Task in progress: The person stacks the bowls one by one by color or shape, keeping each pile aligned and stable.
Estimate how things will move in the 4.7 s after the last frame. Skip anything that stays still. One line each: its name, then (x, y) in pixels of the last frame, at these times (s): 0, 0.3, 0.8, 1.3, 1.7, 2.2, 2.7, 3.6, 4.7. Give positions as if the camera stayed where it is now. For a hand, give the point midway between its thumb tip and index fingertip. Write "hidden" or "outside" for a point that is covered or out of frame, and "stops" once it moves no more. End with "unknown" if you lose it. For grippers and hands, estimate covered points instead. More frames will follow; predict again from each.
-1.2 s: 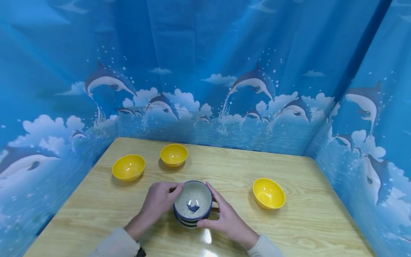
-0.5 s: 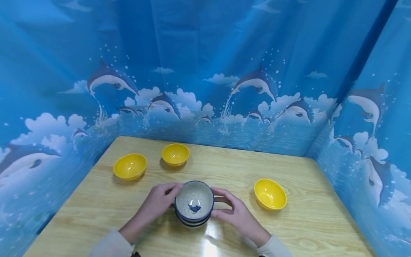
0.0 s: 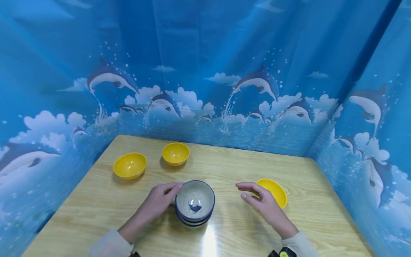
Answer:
yellow plastic bowl: (272, 193) (272, 193) (272, 193) (271, 195) (271, 195) (265, 200) (259, 206) (256, 210) (256, 210)
left hand: (183, 184) (183, 185) (184, 185) (183, 185) (183, 185) (183, 185) (183, 185) (183, 185) (177, 177)
right hand: (238, 189) (254, 180) (270, 176) (273, 181) (275, 185) (273, 193) (267, 198) (264, 200) (264, 200)

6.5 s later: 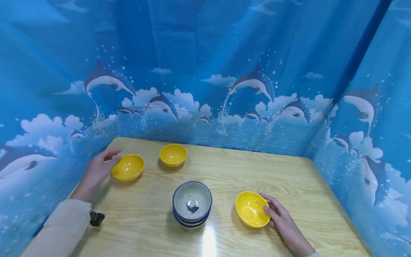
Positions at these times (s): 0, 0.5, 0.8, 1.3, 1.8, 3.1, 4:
yellow plastic bowl: (128, 168) (128, 168) (128, 168) (128, 168) (139, 165) (183, 157) (208, 160)
left hand: (119, 151) (114, 160) (115, 162) (115, 162) (128, 159) (173, 149) (198, 152)

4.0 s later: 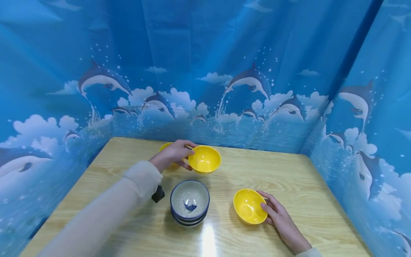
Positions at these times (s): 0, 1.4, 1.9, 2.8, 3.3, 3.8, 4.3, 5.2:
yellow plastic bowl: (205, 159) (243, 184) (247, 192) (249, 202) stops
left hand: (196, 151) (235, 173) (240, 179) (241, 188) (238, 185) (224, 168) (199, 153) (168, 144)

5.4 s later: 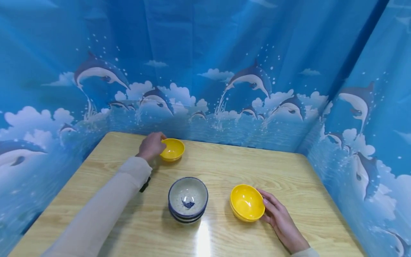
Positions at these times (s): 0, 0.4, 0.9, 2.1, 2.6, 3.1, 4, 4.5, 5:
yellow plastic bowl: (171, 150) (171, 149) (171, 150) (183, 150) (197, 156) (211, 165) (236, 179) (246, 185) (252, 188)
left hand: (163, 142) (159, 143) (157, 148) (171, 145) (185, 148) (200, 156) (225, 169) (235, 174) (241, 177)

